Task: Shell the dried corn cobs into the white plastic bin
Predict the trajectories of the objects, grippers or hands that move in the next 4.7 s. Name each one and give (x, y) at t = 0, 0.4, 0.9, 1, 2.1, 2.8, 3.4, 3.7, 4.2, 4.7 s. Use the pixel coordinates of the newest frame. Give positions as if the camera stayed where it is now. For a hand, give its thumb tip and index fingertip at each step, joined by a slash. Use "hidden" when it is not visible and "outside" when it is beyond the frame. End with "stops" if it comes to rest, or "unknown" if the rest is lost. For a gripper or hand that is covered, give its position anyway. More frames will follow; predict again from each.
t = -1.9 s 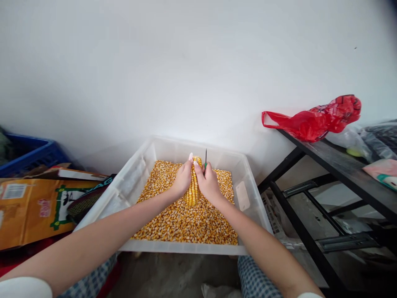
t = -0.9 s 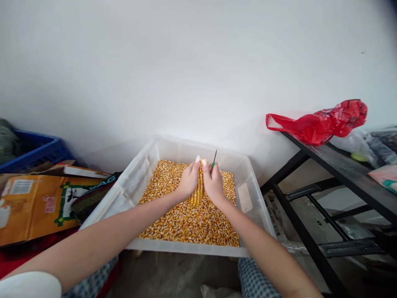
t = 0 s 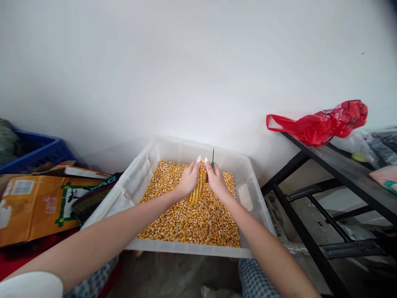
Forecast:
dried yellow corn cob: (199, 183) (198, 182) (195, 172) (196, 171) (196, 178) (194, 175) stops
green-handled screwdriver: (213, 164) (211, 164) (211, 162) (211, 162) (208, 169) (207, 167) (203, 168) (206, 166) (205, 169) (207, 167)
left hand: (200, 161)/(205, 168) (198, 159)/(204, 168) (195, 154)/(198, 163) (196, 154)/(197, 163) (193, 155)/(201, 165) (191, 153)/(201, 161) (185, 151)/(197, 158) (184, 150)/(197, 156) (184, 150)/(201, 158) (191, 151)/(198, 161)
right hand: (206, 164)/(207, 172) (204, 165)/(205, 171) (204, 164)/(207, 169) (205, 165)/(207, 169) (199, 168)/(201, 172) (201, 167)/(200, 171) (198, 171)/(198, 174) (201, 168)/(198, 173) (196, 170)/(195, 167) (201, 166)/(197, 168)

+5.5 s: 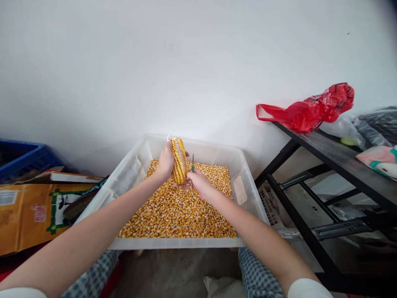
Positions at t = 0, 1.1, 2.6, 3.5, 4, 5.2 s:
dried yellow corn cob: (179, 161) (175, 159) (185, 168) (189, 167) (188, 161) (203, 169)
green-handled screwdriver: (193, 168) (194, 168) (179, 182) (180, 179) (179, 180) hidden
left hand: (170, 140)/(183, 148) (161, 138)/(179, 148) (187, 149)/(189, 152) (189, 151)/(192, 152) (192, 152)/(188, 149) (200, 162)/(205, 168)
right hand: (185, 176)/(185, 173) (189, 167)/(188, 169) unknown

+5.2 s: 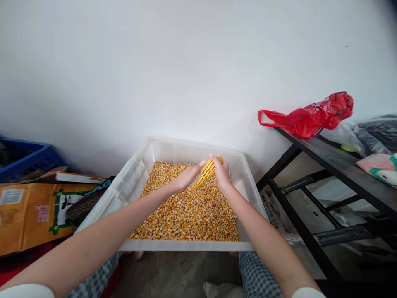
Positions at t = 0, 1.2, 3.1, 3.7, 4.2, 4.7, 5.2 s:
dried yellow corn cob: (206, 172) (203, 175) (194, 170) (194, 171) (186, 178) (204, 168) (204, 165)
left hand: (204, 165)/(209, 172) (204, 165)/(209, 168) (193, 156)/(197, 171) (195, 161)/(187, 175) (188, 154)/(197, 170) (196, 156)/(201, 159) (201, 163)/(203, 164)
right hand: (214, 158)/(214, 163) (209, 158)/(208, 163) (194, 170)/(196, 160) (200, 168)/(197, 172) (193, 168)/(191, 166) (208, 158)/(210, 155) (211, 155)/(213, 154)

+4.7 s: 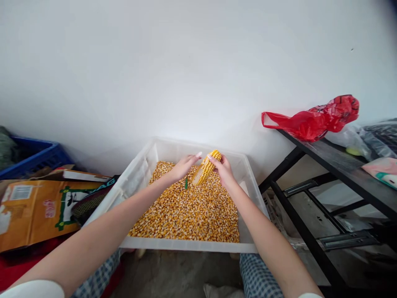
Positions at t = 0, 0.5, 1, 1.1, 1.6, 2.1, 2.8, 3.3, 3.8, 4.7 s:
dried yellow corn cob: (207, 168) (207, 165) (211, 162) (213, 161) (211, 163) (187, 163) (193, 178) (197, 178) (203, 173) (202, 173)
left hand: (199, 157)/(204, 160) (204, 164)/(206, 164) (208, 172)/(208, 164) (208, 172)/(208, 162) (210, 171)/(208, 157) (185, 144)/(197, 150) (202, 157)/(209, 170) (204, 158)/(213, 169) (211, 181)/(212, 165) (210, 176)/(212, 167)
right hand: (211, 158)/(213, 156) (214, 156)/(216, 155) (220, 154)/(221, 155) (222, 153)/(222, 155) (224, 151)/(216, 156) (200, 165)/(193, 179) (209, 157)/(200, 156) (213, 155)/(207, 163) (220, 154)/(212, 158) (216, 154)/(212, 153)

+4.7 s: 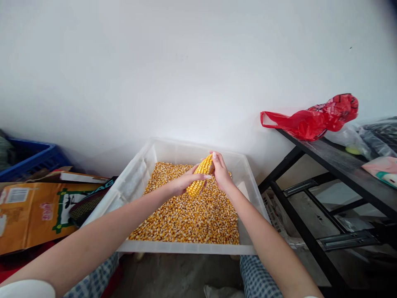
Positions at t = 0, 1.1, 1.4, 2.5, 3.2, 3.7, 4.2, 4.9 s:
dried yellow corn cob: (201, 174) (198, 174) (198, 174) (206, 163) (207, 162) (206, 159) (201, 164) (199, 161)
left hand: (209, 177)/(211, 168) (207, 174)/(207, 176) (206, 175)/(206, 178) (204, 179)/(204, 170) (206, 179)/(207, 168) (207, 175)/(209, 168) (198, 158)/(206, 168) (194, 156)/(206, 166)
right hand: (215, 155)/(211, 154) (210, 158)/(209, 152) (207, 161)/(210, 151) (211, 159)/(217, 148) (209, 161)/(219, 144) (209, 161)/(221, 142) (199, 165)/(207, 150) (197, 168)/(210, 149)

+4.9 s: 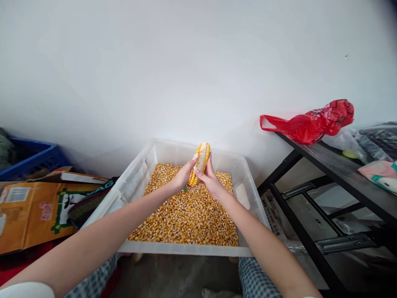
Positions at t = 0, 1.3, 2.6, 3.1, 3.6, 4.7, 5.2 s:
dried yellow corn cob: (200, 163) (195, 163) (196, 161) (199, 162) (200, 164) (198, 162) (209, 173)
left hand: (195, 158)/(206, 167) (191, 155)/(199, 172) (190, 153)/(203, 165) (194, 157)/(202, 171) (196, 158)/(204, 166) (194, 155)/(204, 168) (207, 191)/(204, 181)
right hand: (198, 170)/(210, 151) (194, 176)/(205, 153) (198, 170)/(208, 152) (191, 176)/(208, 155) (194, 171)/(207, 152) (203, 164)/(204, 152) (225, 159)/(214, 162)

